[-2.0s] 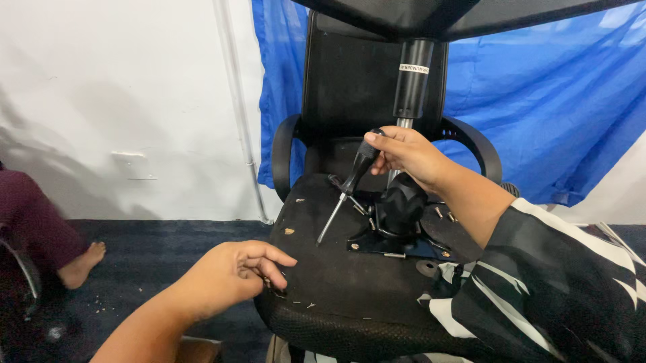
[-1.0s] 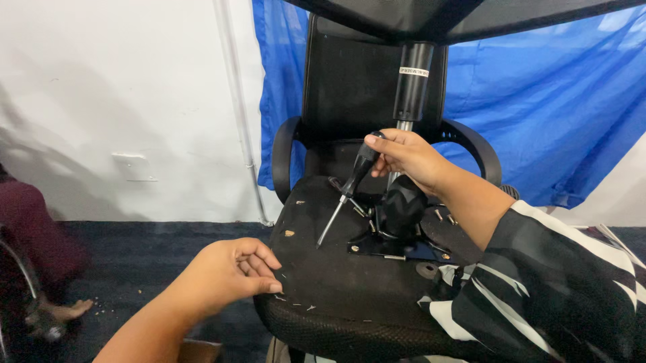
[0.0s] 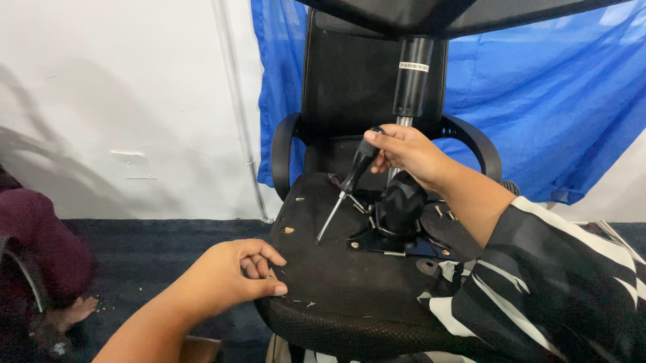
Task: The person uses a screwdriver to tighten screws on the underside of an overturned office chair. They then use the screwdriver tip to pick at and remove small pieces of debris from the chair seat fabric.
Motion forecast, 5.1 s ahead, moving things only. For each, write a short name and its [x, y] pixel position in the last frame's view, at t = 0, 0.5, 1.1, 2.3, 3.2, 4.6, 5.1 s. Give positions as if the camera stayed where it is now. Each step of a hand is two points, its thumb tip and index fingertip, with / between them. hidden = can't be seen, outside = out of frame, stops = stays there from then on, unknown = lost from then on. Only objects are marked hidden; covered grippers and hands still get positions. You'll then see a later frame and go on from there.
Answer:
black-handled screwdriver: [353, 175] [354, 178] [355, 177] [354, 175] [327, 183] [302, 186] [286, 188]
left hand: [284, 290]/[280, 266] [271, 289]/[294, 264] [272, 285]/[290, 259] [268, 275]/[275, 271] [268, 273]/[273, 255] [274, 276]/[275, 274] [273, 276]/[268, 278]
right hand: [371, 134]/[372, 149] [370, 136]/[371, 151] [370, 135]/[373, 150] [370, 134]/[371, 149] [336, 120]/[345, 142] [321, 137]/[314, 110] [302, 132]/[286, 115]

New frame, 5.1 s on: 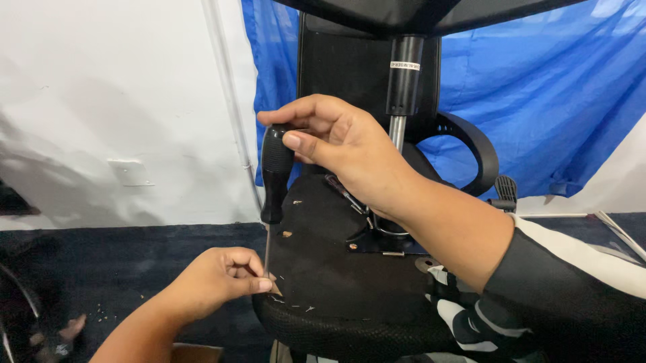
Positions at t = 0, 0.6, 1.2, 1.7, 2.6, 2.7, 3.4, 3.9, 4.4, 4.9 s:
black-handled screwdriver: [274, 196] [269, 198] [264, 194] [268, 191] [244, 203] [243, 204] [245, 213] [252, 212] [249, 207] [254, 210]
left hand: [267, 283]/[262, 285] [273, 270]/[278, 263] [289, 208]/[254, 176] [280, 209]/[252, 164] [223, 146]/[236, 154] [233, 147]/[237, 149] [260, 168]/[229, 153] [264, 172]/[231, 136] [256, 165]/[240, 144] [258, 171]/[236, 139]
right hand: [288, 138]/[271, 122] [276, 131]/[257, 124] [254, 145]/[252, 133] [263, 145]/[260, 129] [245, 137]/[224, 123] [244, 138]/[221, 124] [234, 143]/[216, 131] [241, 150]/[234, 130] [250, 141]/[226, 125] [250, 134]/[248, 124]

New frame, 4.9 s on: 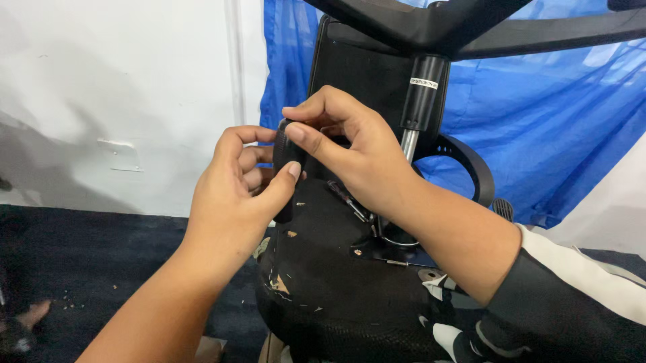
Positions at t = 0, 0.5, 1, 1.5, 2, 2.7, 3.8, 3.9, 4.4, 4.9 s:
black-handled screwdriver: [286, 206] [285, 211] [281, 202] [275, 204] [272, 210] [275, 202] [280, 208] [280, 206] [286, 210] [312, 196]
left hand: [295, 169]/[273, 135] [304, 172]/[279, 143] [288, 168]/[278, 139] [276, 171]/[268, 139] [290, 184]/[273, 149] [269, 165]/[277, 147] [288, 186]/[293, 167] [280, 181]/[291, 163] [289, 300]/[284, 278] [279, 291]/[278, 279]
right hand: [295, 132]/[291, 122] [298, 127]/[287, 122] [287, 135]/[275, 126] [289, 140]/[270, 124] [283, 145]/[270, 127] [280, 139]/[269, 125] [286, 145]/[263, 124] [282, 143]/[258, 117] [275, 170]/[272, 132] [317, 146]/[322, 117]

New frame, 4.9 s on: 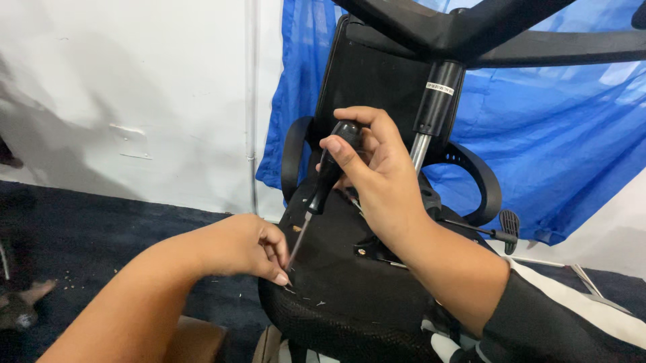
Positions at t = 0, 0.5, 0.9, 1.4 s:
left hand: [281, 283]/[280, 272] [282, 270]/[274, 271] [280, 273]/[277, 271] [278, 279]/[276, 269]
right hand: [331, 141]/[337, 113] [339, 132]/[346, 103] [337, 137]/[343, 108] [330, 143]/[329, 112]

